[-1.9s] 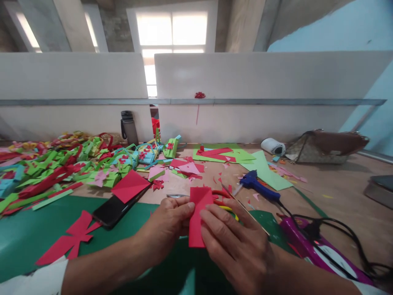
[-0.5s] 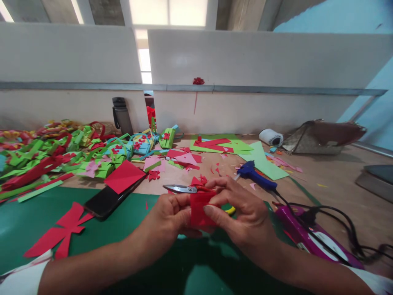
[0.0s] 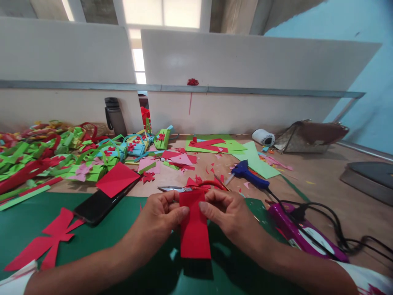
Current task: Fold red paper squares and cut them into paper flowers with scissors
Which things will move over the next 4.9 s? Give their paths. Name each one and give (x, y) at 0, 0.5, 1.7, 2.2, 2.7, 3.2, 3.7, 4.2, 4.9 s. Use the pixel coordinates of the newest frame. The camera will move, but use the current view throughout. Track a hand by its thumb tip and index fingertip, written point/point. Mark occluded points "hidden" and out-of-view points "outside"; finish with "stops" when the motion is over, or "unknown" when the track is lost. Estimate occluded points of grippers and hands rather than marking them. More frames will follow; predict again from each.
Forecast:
folded red paper: (195, 224) (187, 205) (207, 242) (212, 254) (178, 198) (167, 193) (161, 184) stops
scissors with yellow and red handles: (195, 188) (195, 188) (195, 188) (195, 188) (200, 198) (211, 180) (209, 191) (207, 196) (209, 198)
left hand: (200, 206)/(197, 207) (185, 197)/(188, 194) (198, 273)/(232, 267) (198, 266)/(219, 255) (178, 184)/(181, 190) (171, 177)/(170, 187) (164, 169)/(163, 180) (164, 170)/(164, 181) (165, 171)/(167, 182)
right hand: (199, 200)/(206, 209) (193, 226)/(199, 230) (201, 214)/(210, 221) (197, 217)/(200, 224) (212, 202)/(198, 190) (208, 195)/(200, 175) (220, 217)/(203, 202) (209, 220)/(202, 208) (208, 228)/(198, 204)

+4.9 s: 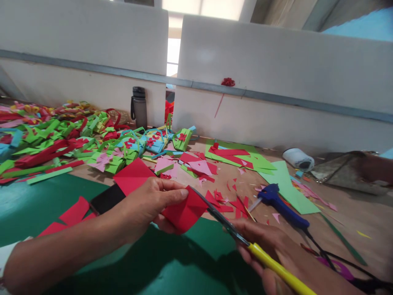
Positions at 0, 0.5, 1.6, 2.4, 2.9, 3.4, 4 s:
folded red paper: (187, 210) (187, 210) (187, 211) (187, 214) (192, 215) (216, 241) (222, 232)
scissors with yellow and red handles: (249, 245) hidden (247, 246) (245, 247) (252, 213) (249, 217) (258, 218)
left hand: (193, 191)/(192, 203) (194, 192)/(194, 203) (191, 193)/(192, 205) (193, 195)/(192, 208) (194, 194)/(189, 195) (206, 263)/(211, 270) (205, 211)/(204, 201)

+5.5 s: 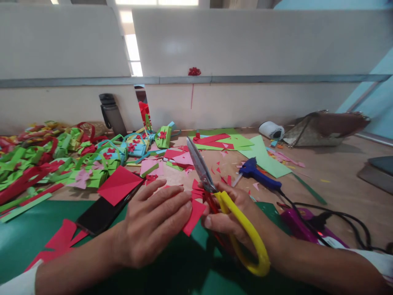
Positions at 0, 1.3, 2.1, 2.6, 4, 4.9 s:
folded red paper: (195, 216) (167, 218) (167, 217) (167, 216) (172, 208) (182, 239)
scissors with yellow and red handles: (217, 197) (242, 218) (239, 219) (241, 219) (218, 199) (209, 202)
left hand: (180, 222)/(197, 213) (182, 191)/(184, 200) (180, 194)/(185, 200) (180, 193)/(184, 201) (178, 181)/(184, 186) (191, 208)/(191, 210)
right hand: (201, 223)/(203, 199) (234, 248)/(219, 219) (228, 246)/(221, 233) (223, 230)/(216, 222) (223, 203)/(213, 191) (207, 255)/(187, 250)

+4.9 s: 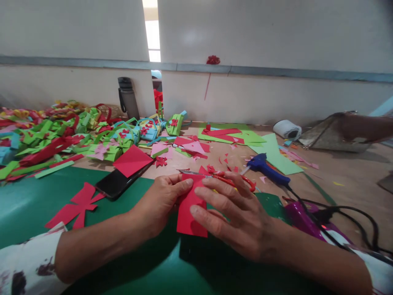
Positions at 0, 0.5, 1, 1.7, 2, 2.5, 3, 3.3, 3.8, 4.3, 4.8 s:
folded red paper: (190, 205) (203, 216) (207, 214) (209, 219) (208, 219) (210, 222) (210, 217) (214, 222) (219, 221) (219, 209) (217, 210)
left hand: (201, 182)/(200, 185) (215, 205)/(217, 204) (224, 218)/(230, 216) (221, 227)/(229, 228) (220, 226)/(232, 224) (217, 220)/(225, 232) (212, 215)/(224, 209) (212, 216)/(214, 180) (214, 218)/(214, 226) (213, 218)/(211, 214) (209, 211)/(208, 215)
right hand: (213, 219)/(195, 213) (216, 258)/(196, 244) (210, 209)/(210, 219) (215, 208)/(216, 222) (214, 209)/(215, 221) (211, 208)/(215, 222) (212, 206)/(213, 206) (213, 206)/(215, 216) (216, 203)/(224, 219) (222, 196)/(224, 208) (222, 198)/(222, 209)

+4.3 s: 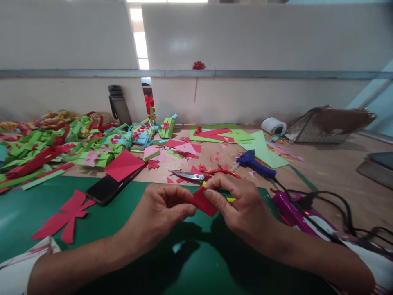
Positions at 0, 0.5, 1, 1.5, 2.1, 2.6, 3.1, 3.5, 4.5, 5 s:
folded red paper: (205, 202) (203, 203) (206, 200) (202, 201) (203, 201) (203, 203) (196, 199) (197, 201) stops
left hand: (199, 210)/(198, 207) (196, 205)/(196, 210) (200, 206)/(195, 209) (200, 200)/(193, 191) (201, 196)/(204, 203) (202, 196)/(198, 199) (195, 196)/(198, 204) (199, 197)/(196, 203) (197, 198)/(191, 203) (195, 191)/(189, 204)
right hand: (207, 190)/(209, 201) (207, 191)/(207, 201) (209, 187)/(209, 197) (205, 187)/(206, 197) (205, 186)/(205, 195) (204, 187)/(205, 197) (199, 195)/(198, 203) (200, 192)/(201, 201) (201, 192)/(203, 199) (202, 190)/(204, 196)

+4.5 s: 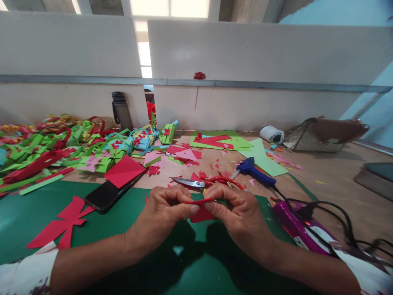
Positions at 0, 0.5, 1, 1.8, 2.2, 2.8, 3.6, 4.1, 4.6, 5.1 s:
folded red paper: (200, 210) (201, 210) (199, 206) (198, 202) (199, 203) (190, 191) (174, 168) (174, 160) stops
scissors with yellow and red handles: (206, 185) (206, 185) (206, 185) (206, 185) (206, 185) (206, 185) (235, 173) (227, 185) (219, 197) (218, 194)
left hand: (199, 207)/(193, 213) (197, 200)/(190, 214) (206, 208)/(203, 217) (200, 200)/(200, 211) (194, 192)/(190, 212) (192, 188)/(184, 198) (173, 165)/(166, 173) (173, 155)/(171, 160) stops
right hand: (203, 201)/(205, 209) (204, 199)/(206, 206) (204, 197)/(205, 204) (200, 205)/(199, 214) (200, 205)/(200, 215) (202, 194)/(212, 211) (222, 186)/(218, 166) unknown

